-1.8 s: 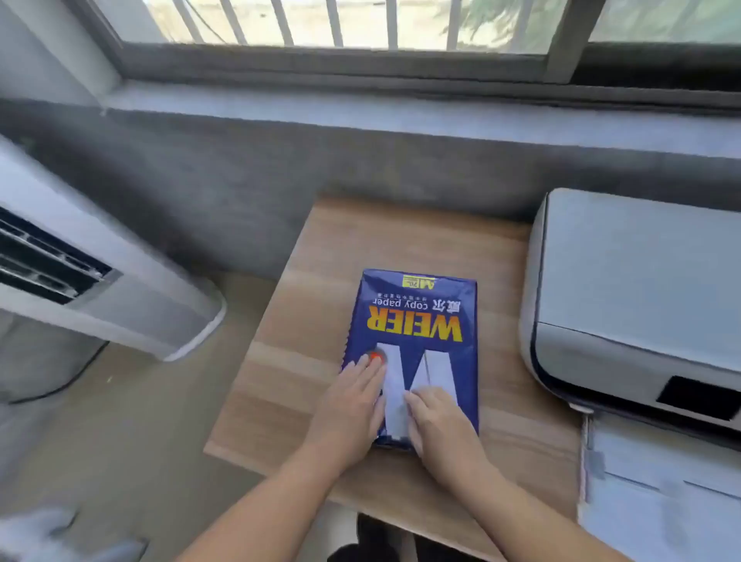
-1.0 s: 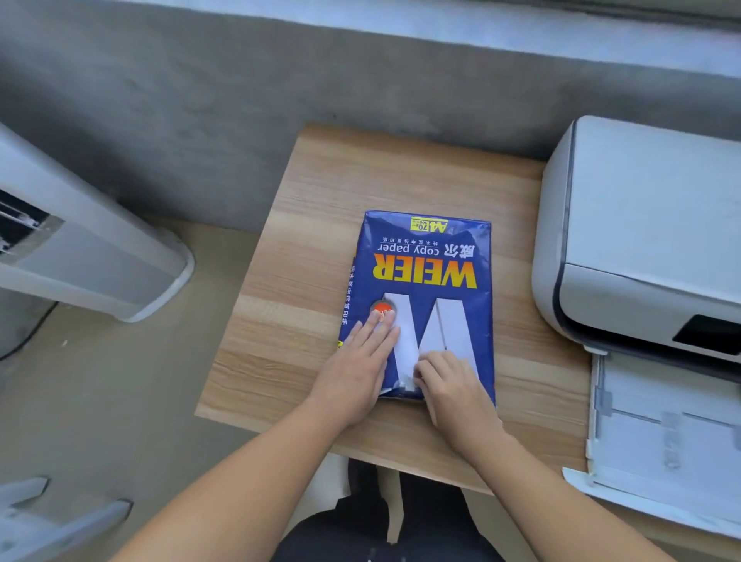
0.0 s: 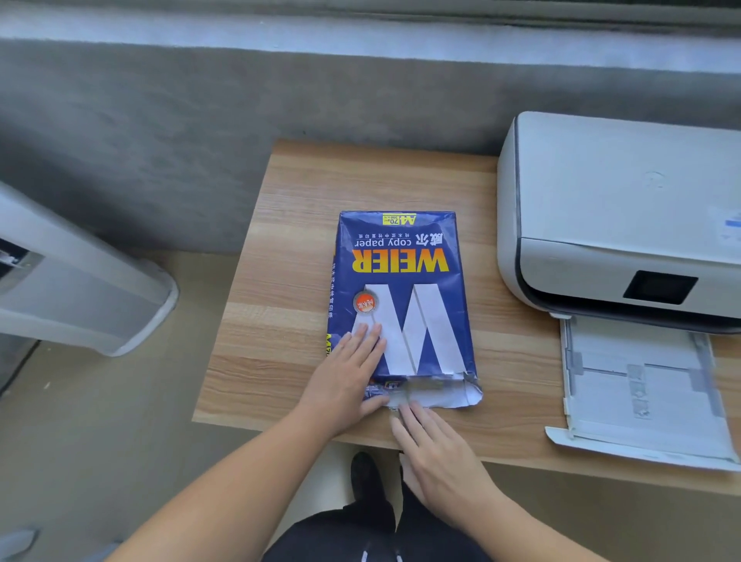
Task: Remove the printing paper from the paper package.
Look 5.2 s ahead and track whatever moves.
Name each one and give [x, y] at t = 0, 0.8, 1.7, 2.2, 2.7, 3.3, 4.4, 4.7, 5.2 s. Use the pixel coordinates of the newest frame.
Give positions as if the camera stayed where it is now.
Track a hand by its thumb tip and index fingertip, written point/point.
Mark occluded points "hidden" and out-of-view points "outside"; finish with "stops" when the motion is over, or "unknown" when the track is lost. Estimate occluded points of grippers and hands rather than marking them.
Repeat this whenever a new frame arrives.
stack of white printing paper: hidden hidden hidden hidden hidden [418, 385] [420, 388] [411, 402] [406, 410]
left hand: [387, 394]/[381, 337] [372, 397]/[381, 364] [369, 385]/[371, 371] [372, 391]/[376, 374] [372, 391]/[373, 374] [364, 381]/[371, 373] [351, 386]/[372, 359] [338, 387]/[360, 357] [344, 386]/[362, 357]
right hand: [408, 461]/[399, 422] [453, 383]/[466, 375] [458, 377]/[461, 376] [460, 374]/[463, 377] [458, 375]/[458, 378] [456, 385]/[460, 389] [448, 389]/[451, 386] [455, 413]/[454, 404] [441, 416]/[440, 403]

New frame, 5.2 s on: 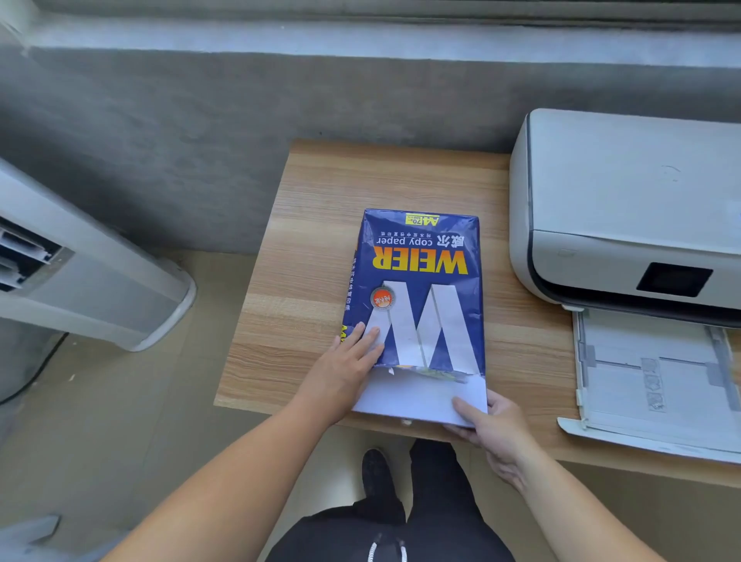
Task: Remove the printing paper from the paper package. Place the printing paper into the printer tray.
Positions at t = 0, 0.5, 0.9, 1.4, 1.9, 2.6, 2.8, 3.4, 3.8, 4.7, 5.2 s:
stack of white printing paper: [419, 397] [410, 427] [415, 454] [416, 492] [457, 531] [648, 420] [676, 427] [689, 438] [681, 434] [675, 410] [677, 388]
left hand: [358, 374]/[375, 346] [362, 371]/[378, 342] [368, 393]/[352, 362] [349, 451]/[341, 431] [376, 526]/[351, 489] [587, 383]/[565, 353] [617, 382]/[609, 351] [628, 412]/[609, 382] [618, 406]/[589, 380] [624, 391]/[595, 359] [642, 406]/[615, 362]
right hand: [454, 403]/[452, 391] [450, 392]/[443, 388] [457, 439]/[451, 424] [452, 493]/[448, 470] [516, 522]/[488, 496] [703, 423]/[693, 394] [728, 434]/[738, 392] outside outside [740, 410]/[729, 399] [729, 374]/[723, 370]

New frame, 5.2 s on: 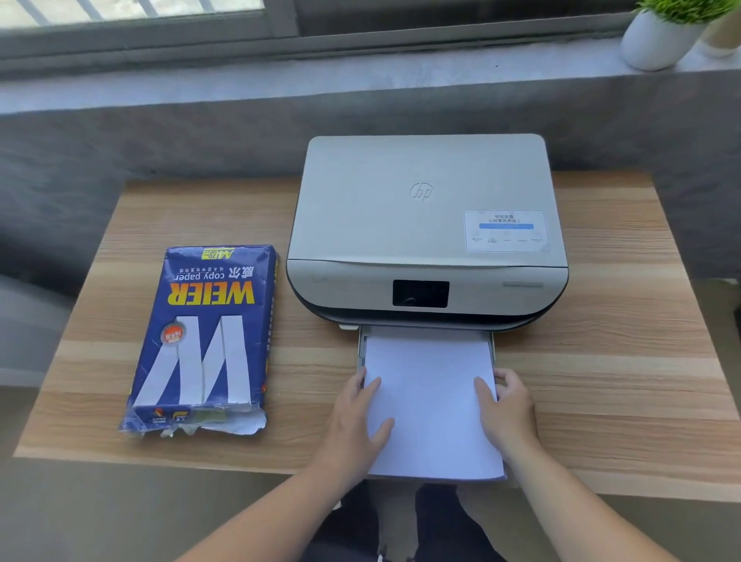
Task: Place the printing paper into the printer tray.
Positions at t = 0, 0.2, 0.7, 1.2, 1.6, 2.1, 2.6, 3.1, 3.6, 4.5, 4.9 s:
stack of white printing paper: [431, 396] [430, 389] [428, 388] [425, 386] stops
left hand: [391, 418]/[376, 377] [407, 445]/[385, 377] [403, 456]/[386, 376] [403, 451]/[387, 373] [404, 448]/[387, 373] [405, 452]/[383, 378] [404, 436]/[381, 372] [395, 431]/[377, 378] [393, 434]/[378, 377] [394, 406]/[370, 365] [397, 443]/[373, 380]
right hand: [479, 378]/[484, 374] [478, 367]/[493, 360] [451, 437]/[478, 385] [435, 453]/[473, 375] [441, 463]/[476, 385] [444, 458]/[471, 383] [444, 446]/[472, 376] [450, 442]/[474, 385] [449, 437]/[474, 387] [458, 406]/[489, 361] [446, 447]/[470, 373]

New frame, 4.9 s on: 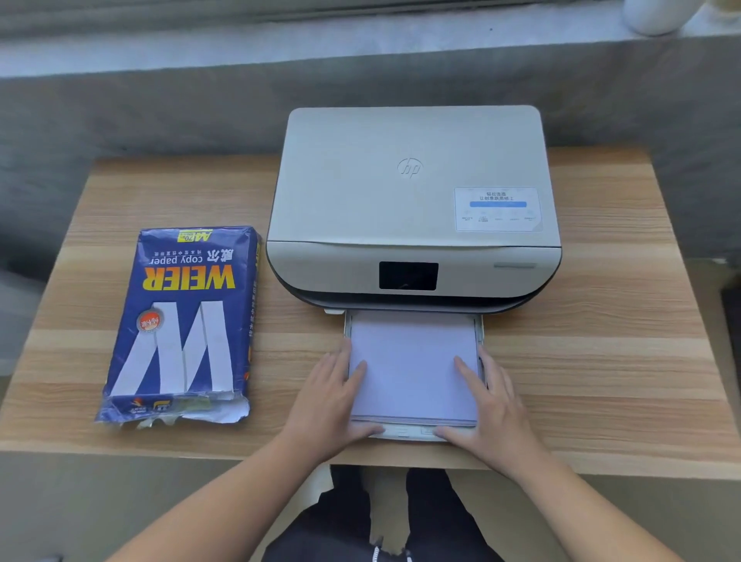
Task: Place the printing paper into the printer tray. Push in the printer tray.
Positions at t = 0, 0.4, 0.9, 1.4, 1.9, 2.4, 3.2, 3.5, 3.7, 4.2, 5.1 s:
stack of white printing paper: [413, 365] [413, 363] [412, 339] [415, 331] [414, 322] [413, 321] [413, 318] hidden hidden hidden hidden
printer paper tray: [413, 379] [413, 377] [412, 354] [414, 341] [414, 331] [411, 331] [408, 327] [406, 322] [406, 322] [407, 315] [402, 313]
left hand: [384, 429]/[360, 365] [373, 436]/[359, 367] [368, 386]/[355, 346] [362, 361]/[359, 332] [357, 342]/[341, 354] [369, 372]/[369, 339] [372, 383]/[362, 340] [379, 374]/[376, 332] [380, 387]/[379, 348] [381, 364]/[377, 327] [383, 347]/[373, 317]
right hand: [434, 432]/[459, 357] [443, 449]/[462, 370] [445, 397]/[465, 346] [455, 371]/[471, 334] [459, 359]/[487, 368] [465, 377]/[464, 349] [438, 389]/[456, 348] [440, 384]/[453, 343] [434, 384]/[445, 345] [433, 368]/[442, 331] [421, 351]/[436, 331]

